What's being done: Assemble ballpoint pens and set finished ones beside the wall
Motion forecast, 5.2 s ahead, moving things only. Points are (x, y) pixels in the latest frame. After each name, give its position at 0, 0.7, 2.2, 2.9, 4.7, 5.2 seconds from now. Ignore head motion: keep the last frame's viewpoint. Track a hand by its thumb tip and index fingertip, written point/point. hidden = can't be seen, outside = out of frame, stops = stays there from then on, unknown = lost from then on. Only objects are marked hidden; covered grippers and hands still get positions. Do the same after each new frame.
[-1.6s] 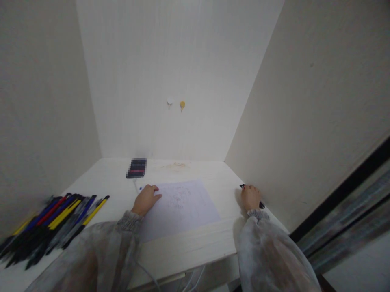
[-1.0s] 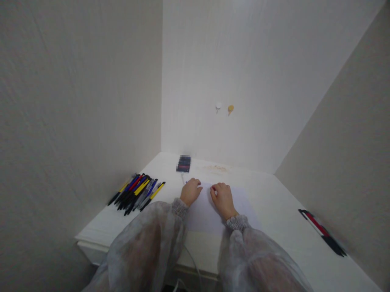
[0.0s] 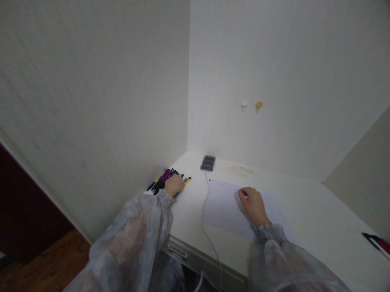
clear pen barrel: hidden (223, 188) (230, 183) (229, 179) (222, 180) (222, 187)
thin black ink refill: hidden hidden (232, 183) (233, 180) (239, 187) (239, 189)
clear pen upper barrel: hidden hidden (244, 190) (245, 183) (259, 194) (266, 200)
left hand: (185, 184)/(181, 183) (231, 181)/(228, 187) (224, 174)/(223, 178) (223, 173)/(221, 178) (219, 172)/(218, 178) (230, 189)/(221, 194)
right hand: (240, 192)/(239, 194) (244, 186)/(240, 188) (246, 186)/(245, 191) (250, 186)/(249, 184) (264, 192)/(263, 191) (272, 194)/(269, 196)

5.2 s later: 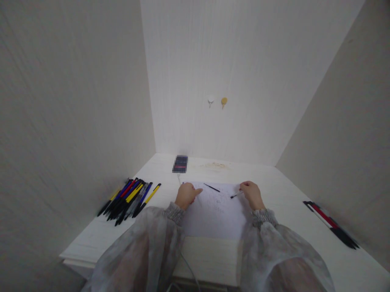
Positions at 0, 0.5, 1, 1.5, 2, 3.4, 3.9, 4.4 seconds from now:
clear pen barrel: (196, 188) (198, 194) (199, 200) stops
clear pen upper barrel: (238, 193) (238, 193) (241, 185) hidden hidden hidden hidden hidden
right hand: (242, 186)/(240, 189) (244, 186)/(241, 187) (247, 181)/(246, 179) (244, 194)/(242, 194) (232, 198)/(231, 199) (237, 189)/(235, 191) (237, 189)/(237, 193) (243, 196)/(246, 196)

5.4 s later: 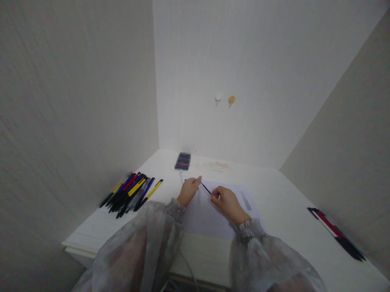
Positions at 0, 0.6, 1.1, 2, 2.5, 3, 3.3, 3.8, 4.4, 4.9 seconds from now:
thin black ink refill: (206, 188) (217, 195) (218, 197) (218, 197) (218, 197) (218, 197) (217, 195) (217, 196) (217, 196) (219, 191)
left hand: (201, 177)/(200, 188) (211, 193)/(207, 190) (210, 200)/(206, 196) (187, 171)/(184, 175) (188, 172)/(185, 176) (206, 192)/(203, 189) (206, 195)/(202, 191) (206, 193)/(204, 194) (205, 197)/(202, 195) (206, 181)/(206, 181)
right hand: (214, 196)/(213, 197) (223, 201)/(224, 203) (225, 195)/(227, 200) (256, 185)/(256, 190) (255, 183)/(255, 189) (236, 186)/(235, 190) (220, 199)/(221, 200) (221, 202)/(222, 202) (221, 202)/(222, 201) (223, 198)/(223, 199)

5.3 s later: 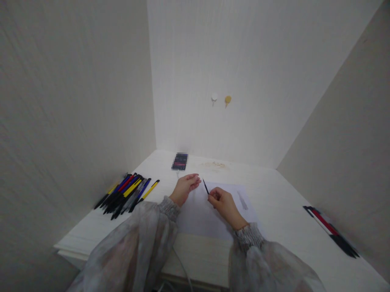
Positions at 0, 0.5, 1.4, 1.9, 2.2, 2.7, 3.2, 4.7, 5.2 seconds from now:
thin black ink refill: (207, 188) (205, 190) (207, 190) (209, 187) (208, 187) (203, 189) (203, 189) (200, 174) (196, 177)
left hand: (198, 177)/(198, 176) (199, 176)/(199, 177) (206, 181)/(208, 183) (202, 188)/(193, 189) (200, 187)/(194, 191) (193, 169)/(194, 175) (196, 171)/(197, 176) (195, 174)/(196, 174) (192, 174)/(194, 176)
right hand: (210, 196)/(210, 198) (208, 198)/(207, 198) (208, 197)/(207, 197) (209, 194)/(209, 195) (209, 195)/(209, 195) (206, 199)/(206, 199) (207, 198)/(205, 198) (231, 189)/(230, 192) (237, 199)/(234, 199)

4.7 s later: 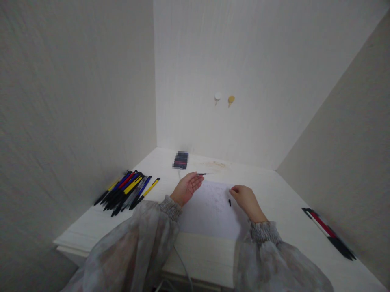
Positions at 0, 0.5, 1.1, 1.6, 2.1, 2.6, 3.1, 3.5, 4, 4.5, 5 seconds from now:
clear pen barrel: (195, 174) (193, 178) (191, 179) (192, 180) (195, 183) (203, 187) (198, 182) (199, 183) stops
small black pen plunger: (230, 203) (230, 203) (230, 203) (230, 202) (228, 199) (213, 193) (207, 186) (209, 188) (210, 189) stops
left hand: (197, 174)/(197, 174) (194, 174)/(196, 175) (195, 175)/(194, 177) (198, 174)/(197, 179) (202, 178)/(201, 183) (213, 190)/(214, 191) (207, 182)/(206, 185) (208, 183)/(207, 185) (210, 185)/(209, 187) (211, 187)/(212, 189) (212, 189)/(213, 190)
right hand: (232, 189)/(230, 192) (237, 200)/(235, 200) (235, 197)/(231, 196) (232, 201)/(232, 206) (232, 201)/(232, 205) (214, 196)/(212, 199) (216, 192)/(213, 188) (213, 195)/(211, 192) stops

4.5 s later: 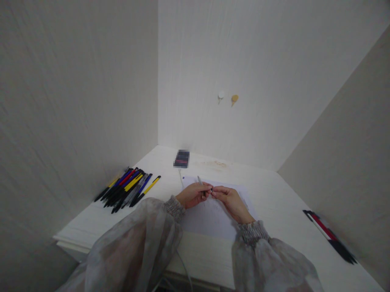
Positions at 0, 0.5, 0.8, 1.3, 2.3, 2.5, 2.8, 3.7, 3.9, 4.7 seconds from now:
clear pen barrel: (201, 183) (201, 183) (201, 183) (201, 183) (199, 181) (200, 181) (200, 181) (191, 175) (191, 175) (204, 181)
left hand: (212, 187)/(212, 188) (212, 189)/(213, 189) (211, 187)/(213, 189) (212, 187)/(212, 192) (209, 182)/(209, 186) (210, 183)/(210, 187) (211, 186)/(210, 189) (192, 168)/(199, 172) (192, 168)/(198, 172) (205, 175)/(215, 180)
right hand: (214, 194)/(210, 191) (214, 194)/(210, 192) (215, 192)/(213, 191) (213, 191)/(212, 193) (220, 194)/(220, 195) (216, 196)/(216, 195) (215, 196)/(214, 196) (213, 193)/(215, 193) (211, 194)/(213, 194) (214, 191)/(211, 192)

